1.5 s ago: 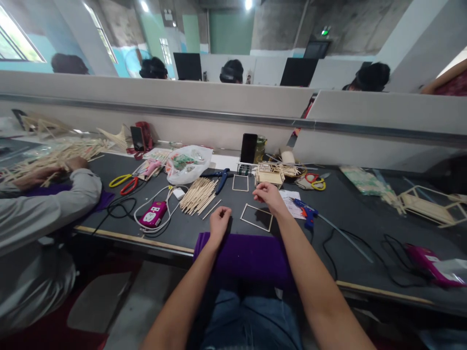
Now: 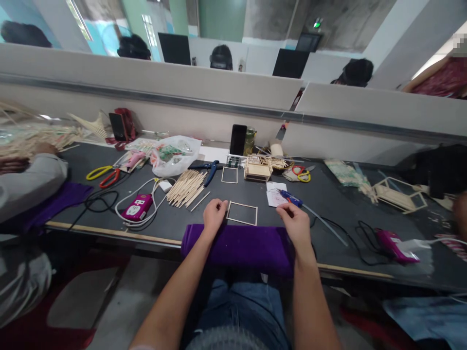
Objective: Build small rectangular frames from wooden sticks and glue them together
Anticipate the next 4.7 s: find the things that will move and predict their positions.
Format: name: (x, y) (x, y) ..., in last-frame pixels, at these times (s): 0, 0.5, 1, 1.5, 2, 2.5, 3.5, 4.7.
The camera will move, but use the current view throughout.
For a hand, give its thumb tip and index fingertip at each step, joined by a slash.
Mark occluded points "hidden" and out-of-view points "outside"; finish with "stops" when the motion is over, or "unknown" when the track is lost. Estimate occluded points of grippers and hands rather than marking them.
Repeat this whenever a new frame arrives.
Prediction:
left hand: (225, 201)/(223, 210) (219, 197)/(217, 208) (218, 198)/(217, 208) (217, 202)/(219, 199) (221, 203)/(223, 199) (226, 201)/(227, 200) stops
right hand: (278, 207)/(277, 209) (234, 160)/(231, 158) (205, 139)/(201, 139) (244, 194)/(241, 194) (236, 202)/(237, 204) (233, 201)/(232, 201) (233, 201)/(232, 200) (231, 197)/(231, 201)

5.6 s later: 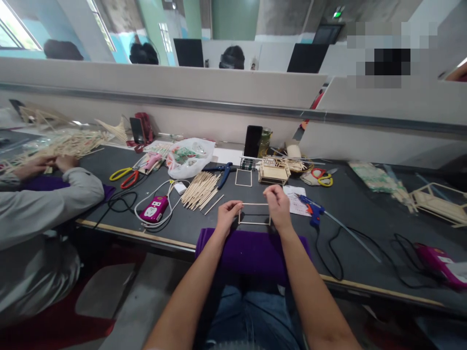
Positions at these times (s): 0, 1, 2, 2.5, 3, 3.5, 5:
rectangular wooden stick frame: (255, 214) (252, 212) (247, 209) stops
left hand: (243, 203)/(242, 203) (241, 200)/(238, 203) (233, 198)/(233, 199) (230, 198)/(232, 198) (229, 197)/(231, 198) (230, 197)/(232, 198) (234, 198)/(233, 200)
right hand: (267, 193)/(264, 196) (345, 232)/(348, 240) (263, 204)/(259, 207) (330, 206)/(324, 218) (265, 223)/(267, 208) (334, 215)/(327, 225) (301, 205)/(297, 210)

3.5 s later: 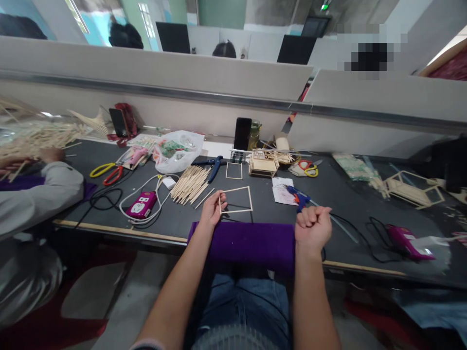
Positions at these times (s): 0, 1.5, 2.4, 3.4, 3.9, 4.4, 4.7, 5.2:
left hand: (220, 191)/(222, 192) (224, 192)/(223, 193) (263, 221)/(266, 215) (227, 195)/(227, 207) (186, 148)/(186, 156) (185, 144)/(183, 140) (204, 188)/(203, 189) (203, 196)/(203, 200)
right hand: (317, 203)/(311, 213) (288, 195)/(285, 200) (269, 226)/(262, 228) (290, 217)/(288, 205) (276, 204)/(285, 190) (260, 202)/(259, 198) (264, 188)/(262, 180) (253, 192)/(250, 191)

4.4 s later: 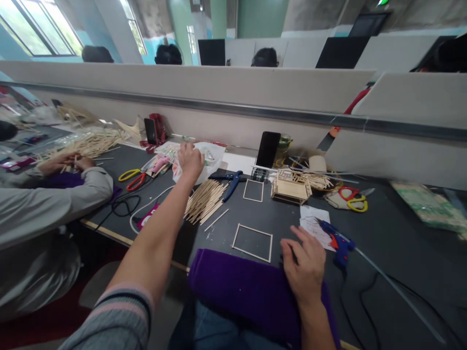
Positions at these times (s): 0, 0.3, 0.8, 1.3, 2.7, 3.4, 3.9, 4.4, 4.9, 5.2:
rectangular wooden stick frame: (252, 243) (252, 243) (252, 243) (253, 242) (255, 243) (255, 243) (255, 243) (259, 243) (259, 224) (261, 223)
thin wooden stick: hidden hidden (221, 213) (224, 212) hidden (227, 199) (256, 229) (286, 230) (279, 219) (281, 221)
left hand: (205, 157)/(203, 152) (218, 207)/(217, 207) (216, 216)/(215, 220) (224, 221)/(230, 222) unknown
right hand: (284, 243)/(282, 237) (291, 226)/(289, 214) (275, 225)/(271, 223) (238, 224)/(238, 222) (206, 151)/(202, 147) (244, 182)/(239, 174) (265, 226)/(261, 225) (282, 239)/(283, 241) (276, 223)/(278, 228) (279, 224)/(279, 228)

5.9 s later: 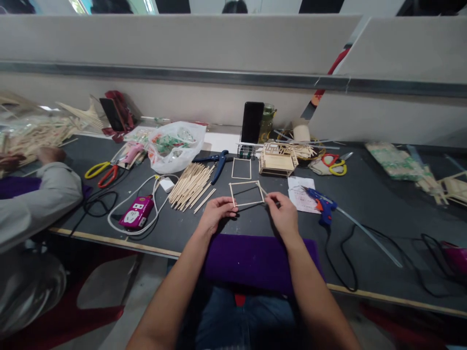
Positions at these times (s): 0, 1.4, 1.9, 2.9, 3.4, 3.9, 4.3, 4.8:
rectangular wooden stick frame: (247, 194) (252, 193) (249, 197) (255, 197) (252, 204) (250, 198) (253, 193) (251, 214)
thin wooden stick: (266, 193) (263, 198) (264, 197) (278, 202) (262, 192) (274, 198) (295, 189) (274, 198)
left hand: (237, 204)/(235, 201) (233, 201)/(234, 202) (230, 202)/(232, 203) (241, 199)/(238, 199) (235, 202)/(236, 201) (233, 195)/(236, 192) (232, 194)/(235, 193) (230, 201)/(232, 203)
right hand: (267, 198)/(264, 199) (266, 195)/(262, 195) (270, 194)/(264, 196) (282, 203)/(280, 207) (267, 193)/(266, 197) (273, 194)/(274, 197) (294, 185)/(295, 188) (275, 199)/(275, 202)

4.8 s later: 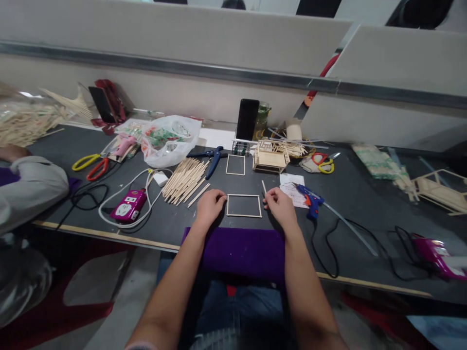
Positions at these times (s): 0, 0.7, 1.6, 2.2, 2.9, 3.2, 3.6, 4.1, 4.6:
thin wooden stick: (266, 193) (240, 210) (244, 205) stops
left hand: (224, 196)/(225, 198) (223, 201)/(225, 202) (229, 208)/(230, 209) (226, 203)/(228, 203) (227, 203)/(228, 201) (225, 204)/(225, 203) stops
right hand: (267, 195)/(266, 197) (241, 207)/(241, 210) (262, 195)/(258, 194) (255, 198)/(252, 199) (260, 204)/(255, 202) (258, 206)/(257, 205) stops

